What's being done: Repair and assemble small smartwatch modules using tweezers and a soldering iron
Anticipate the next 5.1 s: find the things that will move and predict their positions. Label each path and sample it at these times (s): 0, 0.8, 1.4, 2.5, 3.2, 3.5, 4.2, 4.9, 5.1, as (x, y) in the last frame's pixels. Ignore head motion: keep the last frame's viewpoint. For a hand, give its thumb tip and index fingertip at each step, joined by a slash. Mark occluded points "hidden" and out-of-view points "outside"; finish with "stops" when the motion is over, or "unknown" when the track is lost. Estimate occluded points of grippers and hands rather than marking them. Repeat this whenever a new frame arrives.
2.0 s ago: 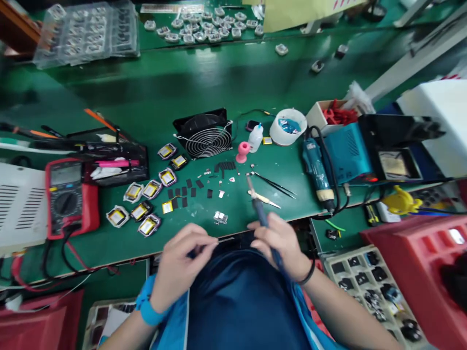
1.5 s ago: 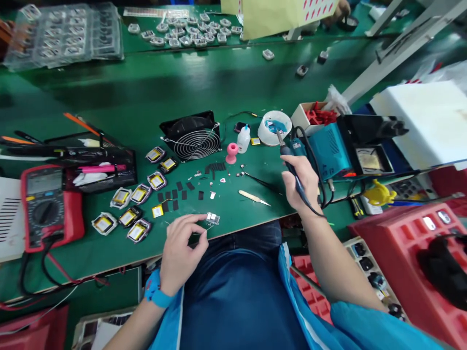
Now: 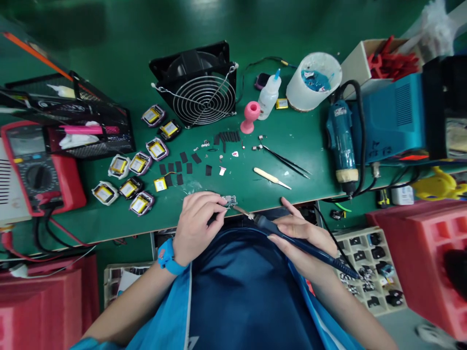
dark blue soldering iron: (279, 231) (280, 231) (280, 231) (279, 232) (281, 232) (280, 233) hidden outside outside
left hand: (221, 209)/(225, 215) (221, 209)/(227, 211) (222, 208)/(226, 213) (226, 209)/(228, 212) (223, 214)/(225, 218) (219, 217)/(221, 222) (213, 210)/(216, 207) (226, 196)/(228, 201) (223, 197)/(225, 202)

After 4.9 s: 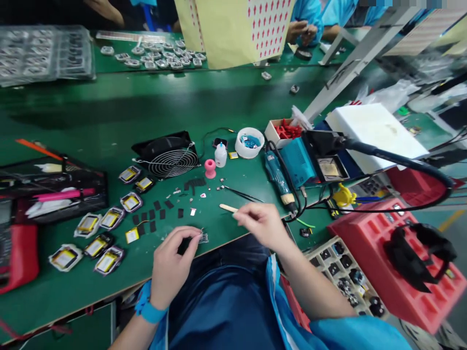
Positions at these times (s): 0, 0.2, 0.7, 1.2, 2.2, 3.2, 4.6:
small circuit board: (204, 238) (204, 238) (204, 238) (204, 238) (195, 238) (199, 258) (193, 248)
thin solder wire: hidden hidden (165, 251) (126, 268) (23, 313) stops
left hand: (197, 235)/(199, 239) (194, 237)/(197, 241) (151, 258)/(158, 260) (42, 308)/(44, 287) (187, 237)/(190, 239) (195, 249)/(194, 252) (193, 250)/(197, 246)
right hand: (235, 212)/(236, 221) (200, 236)/(198, 241) (181, 204)/(181, 209) (177, 190)/(177, 192) (234, 214)/(237, 217) (198, 249)/(202, 255) (235, 202)/(238, 203)

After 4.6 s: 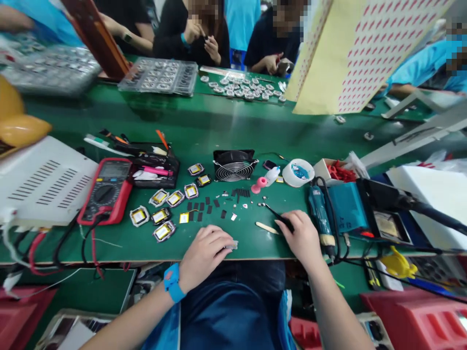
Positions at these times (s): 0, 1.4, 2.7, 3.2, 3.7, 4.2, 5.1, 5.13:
black precision tool with yellow label: hidden hidden (380, 148) (391, 47) (367, 51) (301, 181) (233, 274) (234, 273)
yellow sheet of red arrow stickers: (369, 58) (369, 58) (352, 53) (344, 51) (340, 42) (336, 100) stops
left hand: (232, 247)/(236, 245) (125, 159)/(126, 160) (356, 93)/(339, 86) (391, 57)/(382, 30) (418, 51)/(401, 32) (298, 146)/(286, 133) (230, 248)/(232, 247) (230, 248)/(232, 247)
right hand: (277, 219)/(277, 221) (259, 240)/(258, 236) (371, 145)/(362, 163) (392, 59)/(378, 57) (399, 50)/(375, 57) (316, 162)/(302, 168) (235, 251)/(234, 251) (237, 250)/(235, 251)

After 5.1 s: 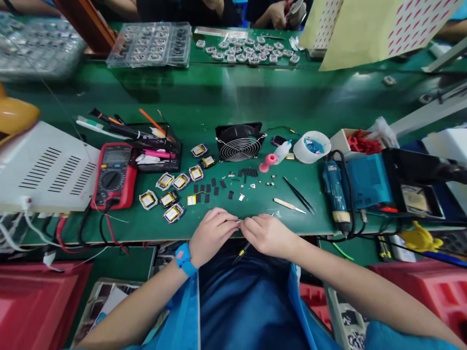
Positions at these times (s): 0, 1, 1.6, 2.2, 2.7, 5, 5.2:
small circuit board: (240, 224) (241, 224) (241, 223) (241, 224) (241, 223) (246, 209) (241, 211)
black precision tool with yellow label: (244, 250) (267, 230) (267, 231) (267, 231) (268, 230) (301, 227) (296, 175)
left hand: (238, 227)/(240, 226) (236, 224)/(230, 232) (236, 224)/(229, 231) (237, 224)/(229, 232) (236, 224)/(230, 232) (254, 212)/(247, 207) (245, 214)/(238, 211)
right hand: (245, 229)/(244, 229) (245, 225)/(247, 236) (246, 224)/(250, 237) (247, 224)/(250, 237) (248, 224)/(251, 238) (286, 205)/(285, 192) (294, 187)/(292, 183)

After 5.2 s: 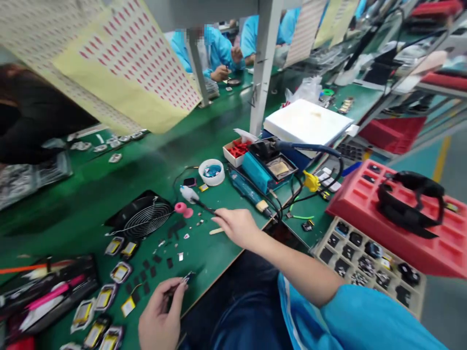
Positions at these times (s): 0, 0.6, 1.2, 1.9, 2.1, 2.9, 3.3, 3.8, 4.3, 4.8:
small circuit board: (188, 278) (189, 282) (136, 255) (226, 260) (269, 257) hidden hidden hidden hidden hidden
black precision tool with yellow label: (209, 210) (224, 206) (217, 235) (249, 263) (295, 271) (436, 338) (446, 340) (443, 315) hidden hidden
beige compartment tray of parts: (369, 267) (369, 267) (369, 267) (369, 267) (369, 267) (369, 257) (372, 259) (326, 241) (322, 237) (369, 264)
left hand: (181, 285)/(180, 283) (180, 284)/(184, 287) (133, 258)/(138, 257) unknown
right hand: (213, 221)/(212, 218) (226, 210)/(229, 213) (212, 250)/(221, 257) (227, 260)/(225, 256) (269, 257)/(270, 258) (423, 302)/(421, 299) (434, 307)/(428, 304) (429, 287)/(427, 286) unknown

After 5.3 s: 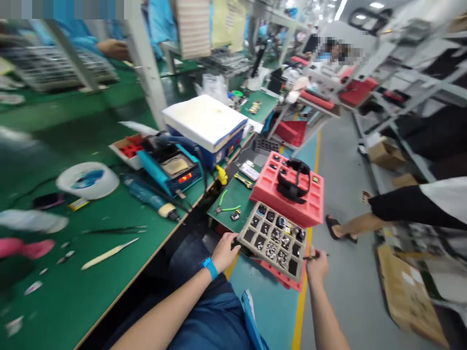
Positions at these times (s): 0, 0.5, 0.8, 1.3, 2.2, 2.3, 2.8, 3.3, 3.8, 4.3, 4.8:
black precision tool with yellow label: hidden (170, 276) (109, 235) (80, 250) (83, 246) stops
beige compartment tray of parts: (274, 242) (259, 235) (259, 235) (259, 235) (259, 235) (259, 235) (259, 235) (259, 235) (259, 235) (259, 235) hidden
left hand: (238, 247)/(240, 239) (118, 348)/outside outside outside outside outside outside outside outside outside outside

